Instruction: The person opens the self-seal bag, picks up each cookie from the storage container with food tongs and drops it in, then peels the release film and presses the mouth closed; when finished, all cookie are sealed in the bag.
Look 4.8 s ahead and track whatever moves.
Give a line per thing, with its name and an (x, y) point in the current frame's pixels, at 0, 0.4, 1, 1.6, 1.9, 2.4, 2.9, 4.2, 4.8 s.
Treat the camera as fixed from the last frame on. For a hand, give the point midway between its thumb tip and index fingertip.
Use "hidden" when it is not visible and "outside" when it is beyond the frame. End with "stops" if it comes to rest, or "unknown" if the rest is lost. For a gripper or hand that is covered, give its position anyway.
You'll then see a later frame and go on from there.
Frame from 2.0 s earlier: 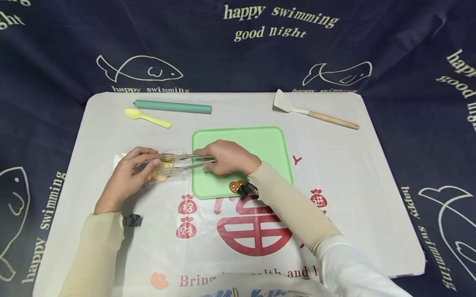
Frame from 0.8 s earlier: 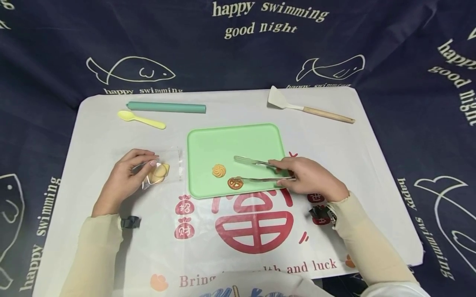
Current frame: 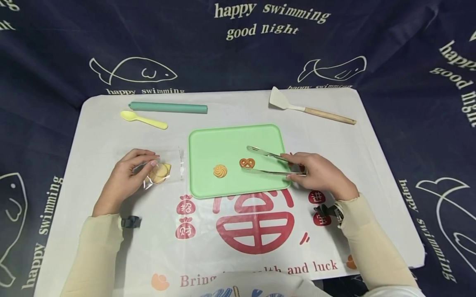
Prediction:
metal food tongs: (279, 164) (280, 167) (279, 168) (269, 166) (244, 162) (250, 160) (246, 160) (232, 165) (233, 167)
brown pretzel-shaped cookie: (247, 163) (247, 163) (246, 164) (235, 164) (217, 162) (215, 161) (215, 161) (203, 166) (203, 167)
right hand: (288, 168) (289, 170) (290, 171) (278, 169) (255, 166) (259, 164) (255, 164) (242, 166) (242, 168)

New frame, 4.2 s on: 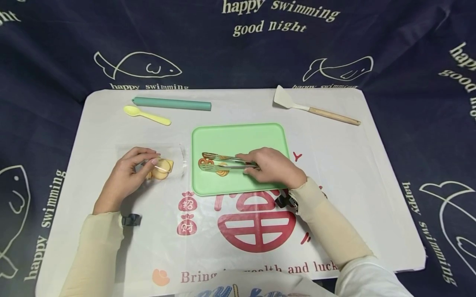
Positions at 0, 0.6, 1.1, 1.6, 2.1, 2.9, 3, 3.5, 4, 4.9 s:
metal food tongs: (236, 163) (237, 166) (239, 161) (241, 163) (255, 168) stops
right hand: (245, 165) (246, 167) (248, 165) (251, 165) (264, 171) stops

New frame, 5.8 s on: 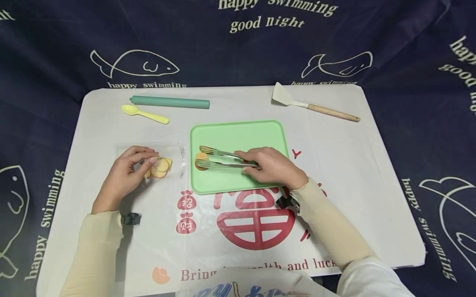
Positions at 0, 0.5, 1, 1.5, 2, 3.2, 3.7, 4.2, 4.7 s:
metal food tongs: (233, 160) (208, 157) (213, 159) (212, 160) (210, 160) (237, 162) (239, 164) (230, 165) (234, 165)
round yellow swirl cookie: (202, 158) (182, 165) stops
right hand: (243, 163) (220, 159) (225, 159) (222, 158) (220, 160) (246, 164) (248, 166) (240, 167) (244, 167)

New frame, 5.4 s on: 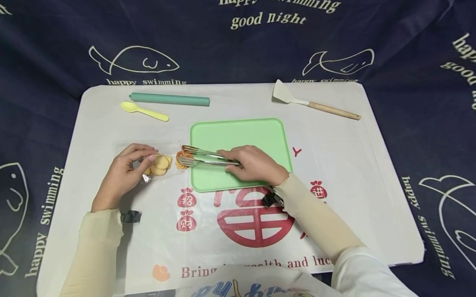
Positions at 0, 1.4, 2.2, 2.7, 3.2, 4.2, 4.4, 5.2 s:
metal food tongs: (215, 158) (223, 155) (324, 158) (323, 159) stops
brown pretzel-shaped cookie: (184, 157) (162, 160) stops
left hand: (159, 155) (159, 155) (162, 155) (161, 156) (161, 155) (161, 155) (161, 156) (178, 140)
right hand: (226, 161) (234, 158) (333, 161) (332, 164) (329, 164) (179, 173) (174, 174) (171, 172)

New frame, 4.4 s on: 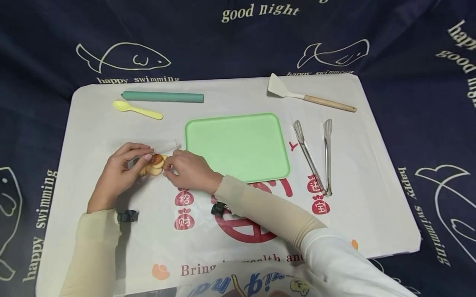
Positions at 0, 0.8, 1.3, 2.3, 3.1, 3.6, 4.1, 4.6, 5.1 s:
clear self-seal bag of cookies: (153, 161) (156, 162) (159, 156) (168, 155) (170, 156) (168, 160) stops
round yellow swirl cookie: hidden hidden hidden hidden (190, 156) (186, 162) stops
left hand: (155, 155) (172, 139) (165, 131) (168, 128) (176, 134) (179, 137) (180, 138) (180, 144) (181, 145)
right hand: (169, 173) (166, 171) (167, 172) (185, 173) (193, 170) (191, 179) (185, 145) stops

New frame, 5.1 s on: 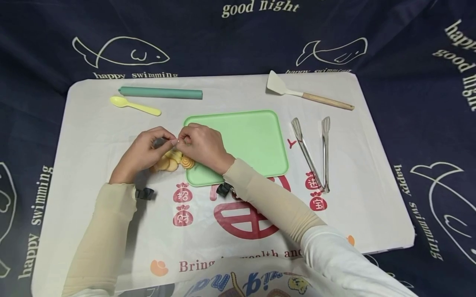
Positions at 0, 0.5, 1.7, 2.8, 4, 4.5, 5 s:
round yellow swirl cookie: (187, 162) (188, 161) (188, 161) (182, 162) (186, 172) (188, 161) (188, 161)
left hand: (180, 142) (181, 144) (185, 139) (173, 131) (183, 136) stops
right hand: (184, 141) (190, 142) (199, 145) (212, 182) (233, 231) (242, 213) (282, 192)

